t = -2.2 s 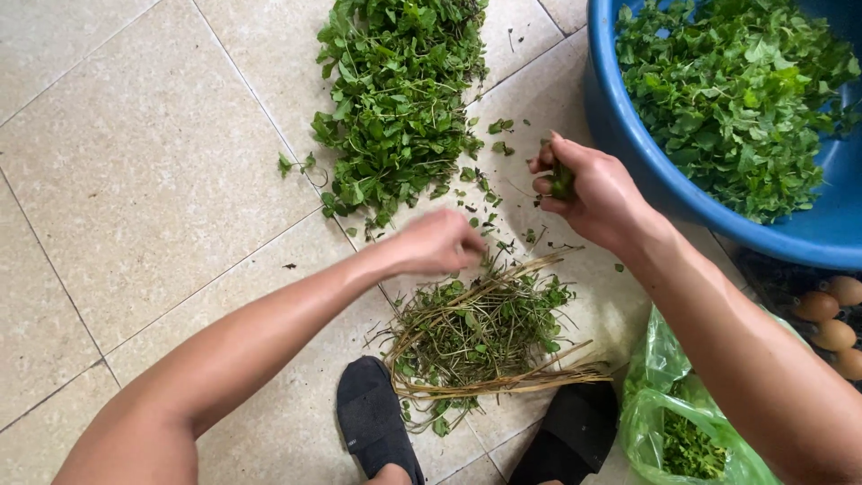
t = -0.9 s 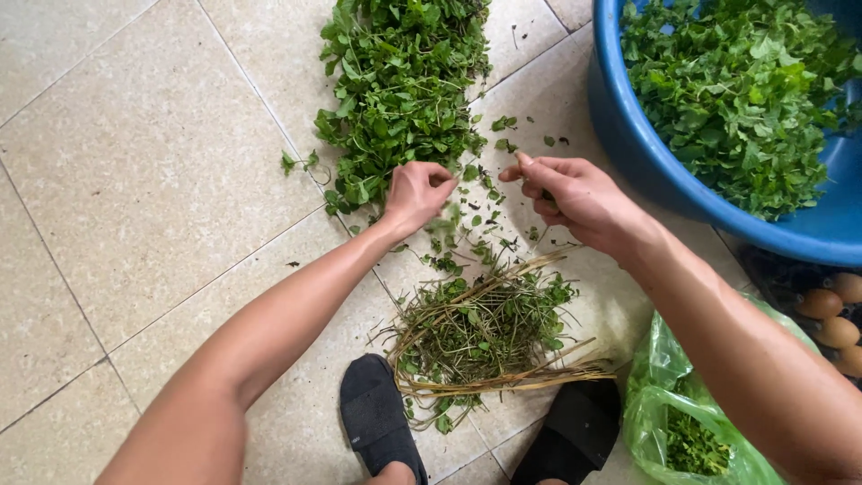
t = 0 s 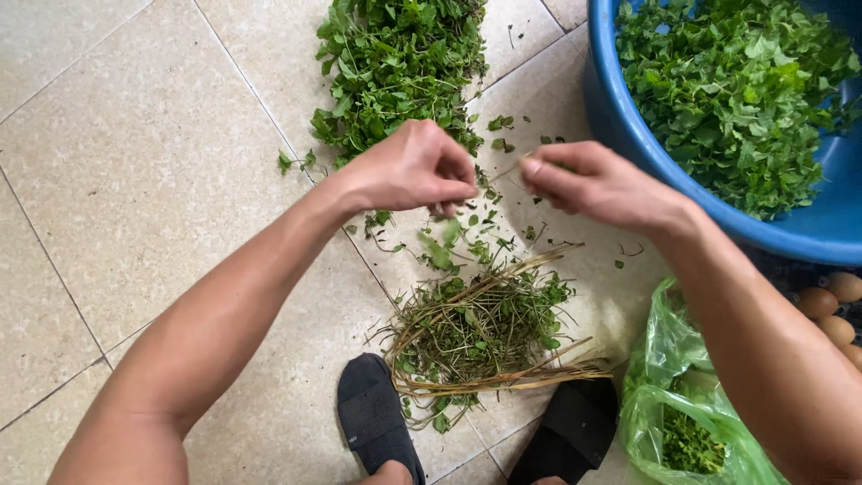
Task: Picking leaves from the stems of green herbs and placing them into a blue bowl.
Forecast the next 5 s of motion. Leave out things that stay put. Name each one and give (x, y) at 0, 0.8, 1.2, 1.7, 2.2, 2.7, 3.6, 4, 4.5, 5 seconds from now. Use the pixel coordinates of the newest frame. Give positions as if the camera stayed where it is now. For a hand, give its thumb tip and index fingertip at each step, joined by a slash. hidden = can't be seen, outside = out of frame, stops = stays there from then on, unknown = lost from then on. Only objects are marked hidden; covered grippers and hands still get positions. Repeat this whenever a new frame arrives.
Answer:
handful of green herb leaves: hidden (516, 167) (577, 169) (564, 178) (559, 159) (529, 150) (542, 172) (549, 167) (556, 132) (566, 132)
thin herb sprig: (500, 175) (490, 128) hidden hidden hidden hidden hidden hidden hidden hidden
thin herb sprig: hidden hidden hidden hidden (459, 86) (499, 108) hidden hidden hidden hidden
thin herb sprig: hidden hidden hidden hidden hidden hidden hidden (451, 82) (511, 123) (507, 137)
left hand: (477, 189)/(476, 193) (471, 108)/(474, 109) (464, 210)/(468, 214) (419, 91)/(437, 90) (465, 52)/(458, 44) (484, 80)/(479, 75) (411, 65)/(417, 81) (448, 53)/(448, 53) (506, 134)/(508, 134) (494, 141)/(494, 141)
right hand: (526, 169)/(534, 196) (515, 138)/(500, 159) (574, 128)/(569, 142) (543, 148)/(524, 161) (542, 117)/(517, 130) (515, 111)/(497, 124) (527, 139)/(524, 159) (538, 127)/(525, 147) (524, 98)/(501, 102) (527, 127)/(526, 139)

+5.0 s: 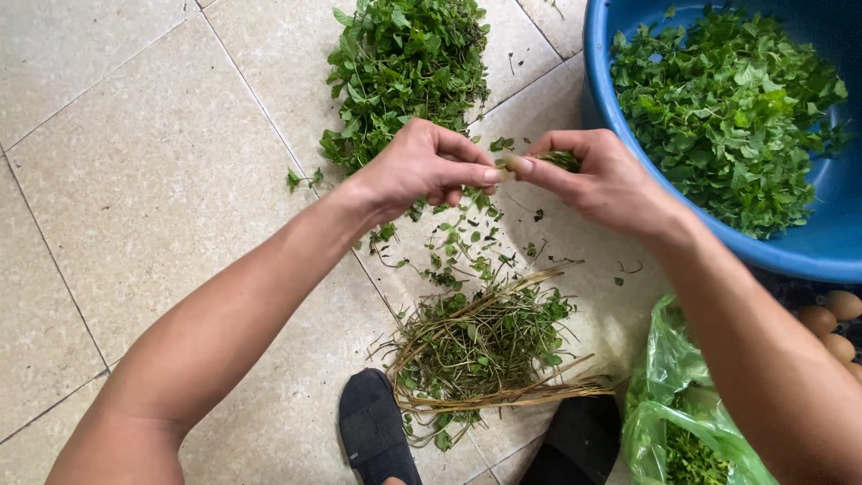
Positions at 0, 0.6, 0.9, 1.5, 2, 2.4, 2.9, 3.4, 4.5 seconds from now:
handful of green herb leaves: (559, 162) (531, 200) (553, 198) (558, 196) (561, 191) (559, 198) (553, 200) (562, 158) hidden
thin herb sprig: (504, 166) (495, 126) (473, 236) hidden hidden hidden hidden hidden hidden
leafy herb sprig: hidden hidden hidden hidden hidden hidden (403, 49) (498, 84) (599, 109)
left hand: (492, 169)/(492, 169) (490, 142)/(494, 140) (501, 246)/(498, 243) (380, 126)/(390, 131) (436, 151)/(437, 153) (407, 115)/(429, 113) (401, 74)/(407, 61) (485, 119)/(496, 126) (594, 89)/(595, 103)
right hand: (522, 156)/(522, 167) (506, 149)/(490, 167) (540, 153)/(528, 169) (543, 160)/(539, 177) (544, 148)/(540, 174) (536, 159)/(534, 182) (529, 159)/(530, 183) (542, 115)/(515, 105) (693, 82)/(673, 77)

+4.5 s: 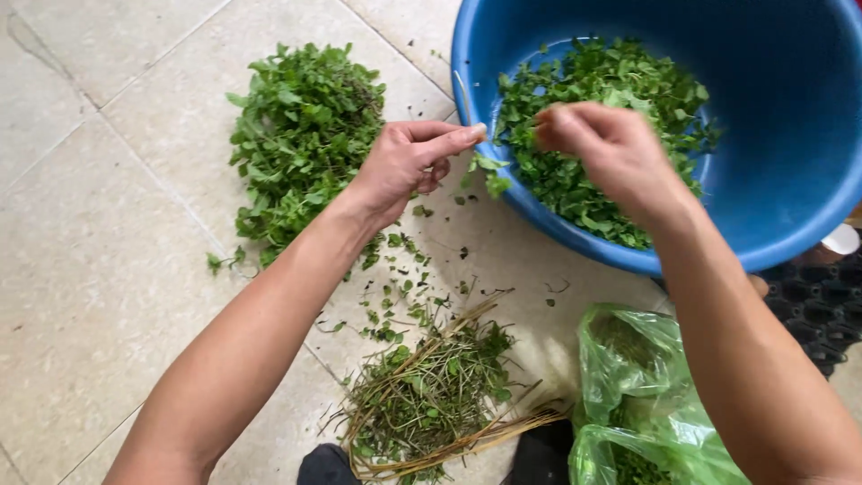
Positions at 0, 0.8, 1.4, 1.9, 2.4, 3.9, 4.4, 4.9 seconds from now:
leafy herb sprig: (481, 151) (420, 169) (422, 150) (412, 171) hidden hidden hidden hidden
long leafy herb sprig: hidden hidden hidden hidden hidden (380, 151) (450, 159) (539, 161)
left hand: (471, 136)/(479, 146) (410, 146)/(411, 138) (400, 147)/(403, 142) (411, 180)/(413, 179) (342, 147)/(348, 166) (332, 166)/(346, 164) (414, 174)/(429, 160) (543, 160)/(538, 149)
right hand: (557, 118)/(546, 114) (429, 157)/(411, 176) (434, 153)/(427, 175) (442, 160)/(442, 171) (467, 180)/(454, 192) (427, 167)/(420, 181) (438, 179)/(421, 153) (699, 62)/(694, 87)

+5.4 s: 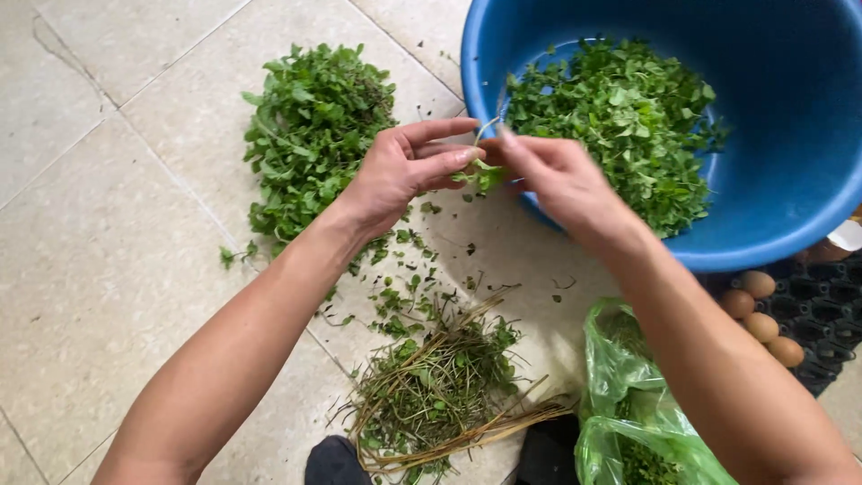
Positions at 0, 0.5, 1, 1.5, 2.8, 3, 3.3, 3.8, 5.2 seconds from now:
long leafy herb sprig: (482, 162) (437, 177) (411, 229) (395, 204) hidden hidden hidden hidden hidden
small herb sprig: hidden hidden hidden hidden hidden (393, 323) (401, 275) (397, 249) (389, 228)
left hand: (461, 154)/(472, 123) (390, 195)/(408, 192) (405, 227)/(412, 226) (402, 229)/(402, 234) (410, 372)/(396, 376) (388, 324)/(384, 335) (380, 254)/(389, 246) (381, 235)/(393, 234) (393, 243)/(393, 236)
right hand: (508, 137)/(487, 153) (441, 155)/(425, 173) (415, 247)/(415, 259) (438, 216)/(437, 235) (408, 313)/(400, 305) (410, 311)/(410, 306) (401, 269)/(409, 275) (403, 256)/(407, 275) (388, 230)/(393, 221)

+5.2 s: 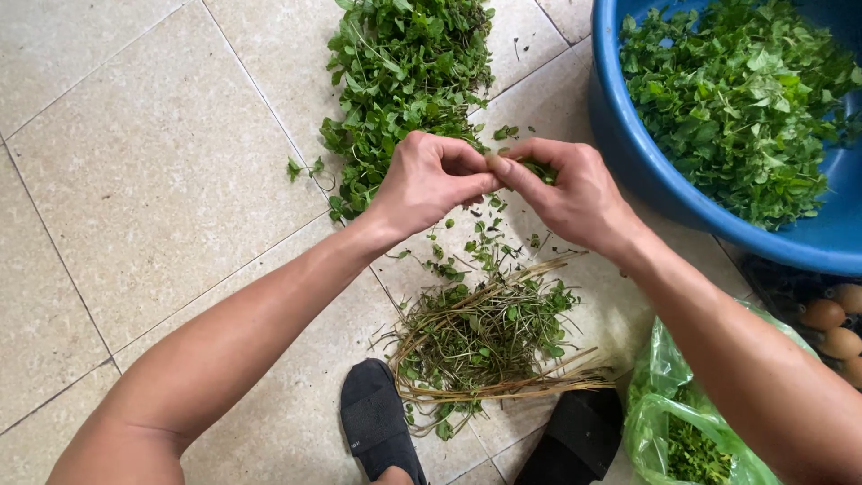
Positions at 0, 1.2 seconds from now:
left hand: (494, 179)/(492, 172) (386, 74)/(383, 65)
right hand: (498, 163)/(495, 155) (538, 172)/(540, 203)

